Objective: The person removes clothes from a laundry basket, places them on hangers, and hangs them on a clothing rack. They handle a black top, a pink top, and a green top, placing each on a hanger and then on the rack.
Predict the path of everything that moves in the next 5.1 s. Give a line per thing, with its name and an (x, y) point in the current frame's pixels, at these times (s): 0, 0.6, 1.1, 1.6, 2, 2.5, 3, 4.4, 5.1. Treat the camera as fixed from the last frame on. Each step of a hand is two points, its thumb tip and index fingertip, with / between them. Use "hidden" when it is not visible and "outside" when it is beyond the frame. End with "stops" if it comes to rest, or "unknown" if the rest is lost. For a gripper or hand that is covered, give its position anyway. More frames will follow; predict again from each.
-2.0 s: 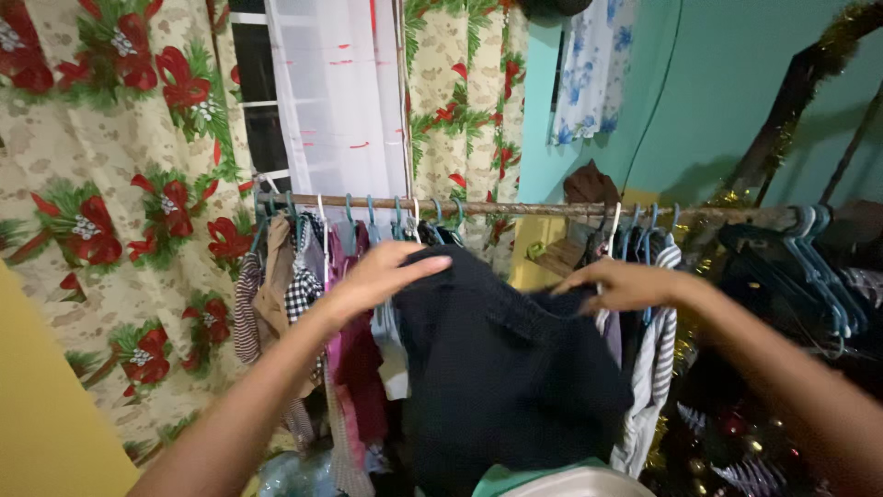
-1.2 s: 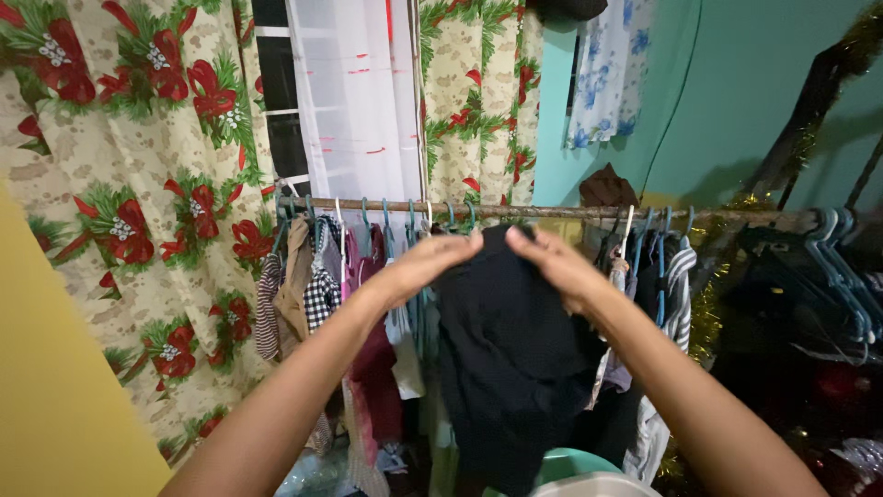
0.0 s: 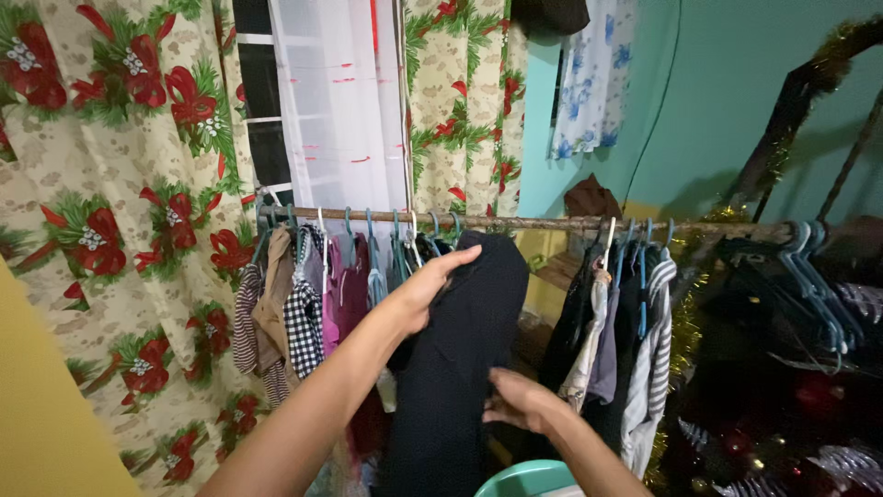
black shorts: (455, 366) (493, 370) (475, 400) (560, 412) (516, 391) (536, 389) (536, 382) (651, 367) (654, 352)
left hand: (475, 253)/(497, 270) (412, 275)/(431, 283) (503, 260)/(511, 279) (505, 349)/(498, 358) (443, 334)/(413, 327) (416, 318)/(427, 297) (425, 282)/(430, 272) (648, 268)/(639, 256) (648, 271)/(635, 260)
right hand: (485, 371)/(470, 385) (578, 292)/(578, 289) (523, 289)/(505, 265) (557, 289)/(548, 283) (610, 320)/(608, 306) (631, 333)/(618, 306) (608, 377)/(639, 362) (790, 301)/(803, 293) (800, 293)/(808, 283)

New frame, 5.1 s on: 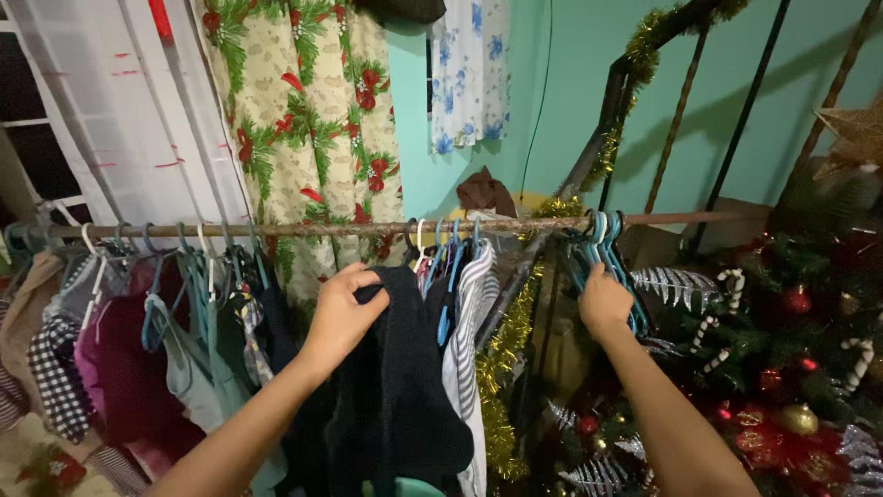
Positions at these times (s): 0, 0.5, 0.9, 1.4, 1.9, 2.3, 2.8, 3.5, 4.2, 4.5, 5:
black shorts: (390, 380) (376, 403) (333, 427) (243, 445) (175, 463) (159, 479) (164, 461) (84, 452) (140, 485) (141, 485) outside
black plastic hanger: hidden (576, 253) (535, 238) (379, 198) (248, 302) (179, 331) (173, 317) (136, 301) (50, 369) (95, 385) (100, 395)
left hand: (386, 292)/(377, 280) (355, 312)/(347, 302) (319, 324)/(321, 312) (219, 335)/(235, 326) (150, 334)/(170, 323) (138, 333)/(161, 318) (153, 312)/(141, 302) (99, 292)/(89, 292) (9, 377)/(6, 393) (47, 399)/(22, 413) (80, 387)/(76, 410)
right hand: (594, 285)/(600, 275) (586, 265)/(590, 259) (555, 244)/(558, 239) (435, 219)/(453, 208) (359, 320)/(372, 295) (275, 341)/(300, 319) (164, 452)/(174, 395) (192, 455)/(220, 418) (283, 366)/(292, 366) (255, 346)/(271, 343) (131, 406)/(159, 374)

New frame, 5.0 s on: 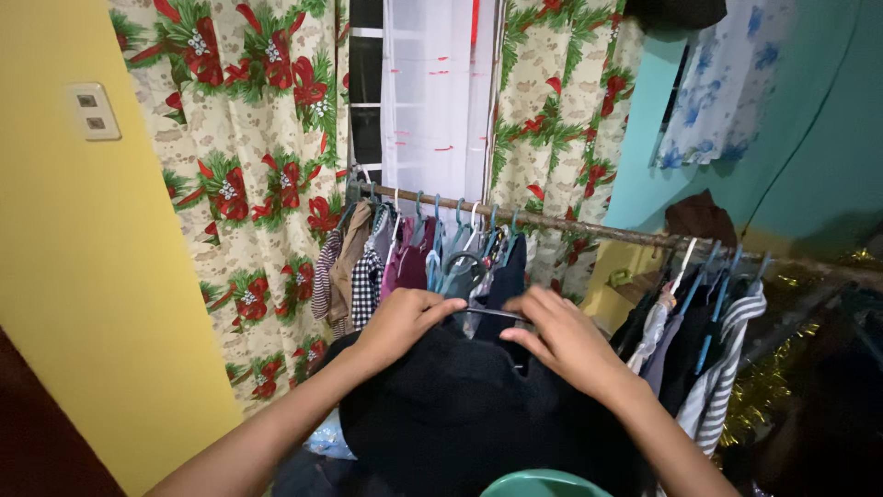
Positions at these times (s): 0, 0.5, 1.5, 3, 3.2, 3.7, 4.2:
black shorts: (462, 414) (484, 401) (424, 384) (527, 358) (526, 353) (541, 341) (521, 348)
black plastic hanger: (472, 318) (512, 320) (492, 296) (527, 291) (531, 283) (545, 275) (539, 285)
left hand: (461, 307)/(439, 321) (419, 272)/(402, 283) (446, 299)/(442, 284) (457, 293)/(447, 287) (455, 287)/(447, 280) (435, 279)/(434, 268) (434, 269)/(433, 266)
right hand: (505, 335)/(516, 316) (564, 333)/(579, 336) (562, 308)/(566, 315) (620, 315)/(632, 310) (624, 323)/(644, 319) (640, 319)/(655, 328) (637, 329)/(639, 327)

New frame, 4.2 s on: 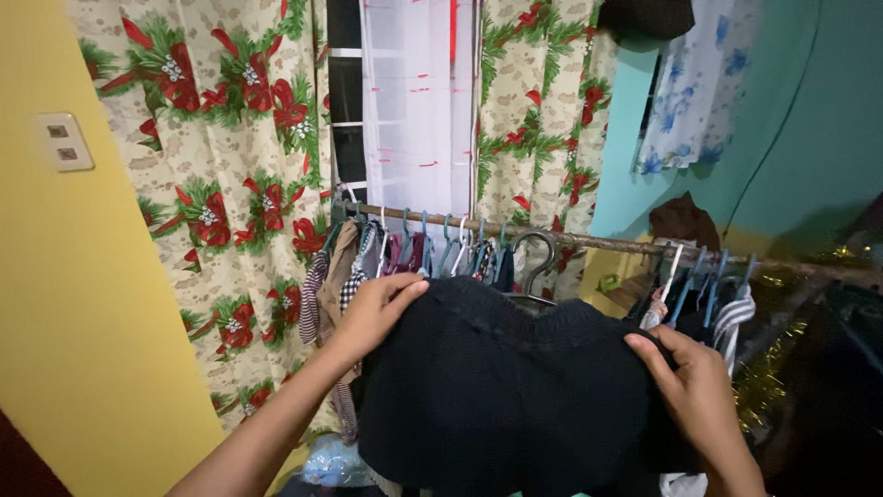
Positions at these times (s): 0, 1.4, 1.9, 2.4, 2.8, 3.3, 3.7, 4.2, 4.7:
black shorts: (508, 393) (526, 392) (603, 372) (531, 350) (513, 329) (525, 328) stops
black plastic hanger: (531, 301) (546, 283) (641, 256) (549, 254) (531, 246) (519, 254) stops
left hand: (422, 288)/(422, 284) (434, 322)/(429, 294) (485, 365)/(484, 337) (497, 352)/(490, 320) (474, 356)/(467, 327) (470, 361)/(466, 331) (502, 403)/(521, 393) outside outside
right hand: (633, 342)/(636, 339) (658, 358)/(666, 345) (729, 366)/(757, 366) (586, 309)/(599, 300) (562, 286)/(574, 280) (534, 301)/(557, 291) (515, 410)/(521, 402) outside outside

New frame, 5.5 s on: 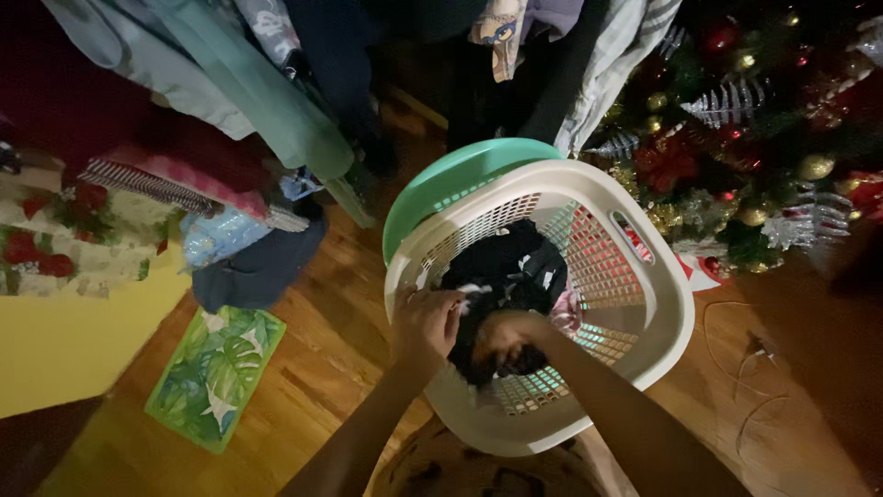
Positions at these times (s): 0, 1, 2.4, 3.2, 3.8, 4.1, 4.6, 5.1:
black studded top: (504, 304) (483, 281) outside hidden (63, 294) (87, 326) (331, 152) (303, 197)
left hand: (457, 303)/(459, 294) (478, 261)/(445, 215) unknown
right hand: (491, 355)/(488, 350) (493, 223)/(495, 212) unknown

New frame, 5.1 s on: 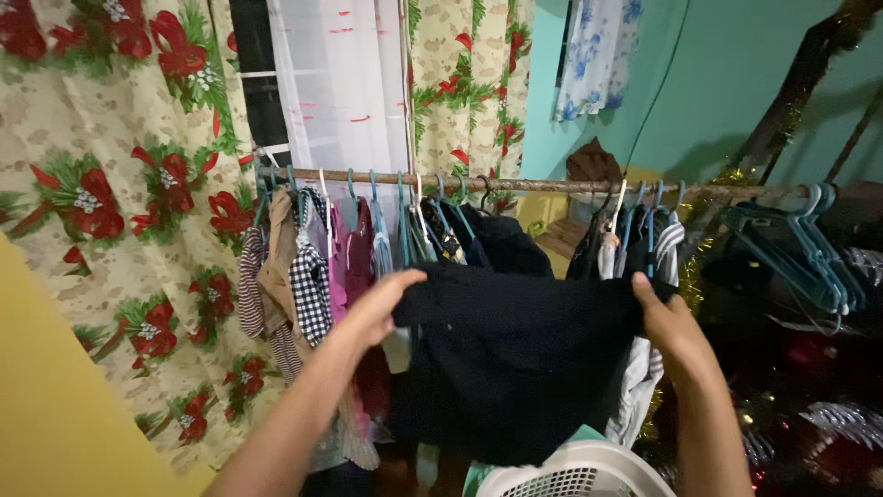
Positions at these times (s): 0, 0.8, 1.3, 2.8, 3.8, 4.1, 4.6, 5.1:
black studded top: (517, 359) (480, 367) (539, 353) (479, 337) (523, 342) (561, 349) (653, 344) (669, 337)
left hand: (420, 278)/(431, 282) (408, 287)/(410, 277) (528, 307)/(507, 302) (326, 202)/(326, 190) (534, 238)/(535, 235) (612, 250)/(596, 261) (690, 239)/(675, 251) (679, 242)/(664, 253)
right hand: (639, 279)/(655, 304) (608, 272)/(607, 265) (533, 245)/(517, 255) (609, 252)/(597, 237) (577, 225)/(573, 205) (619, 232)/(615, 217) (746, 244)/(761, 235) (794, 244)/(798, 241)

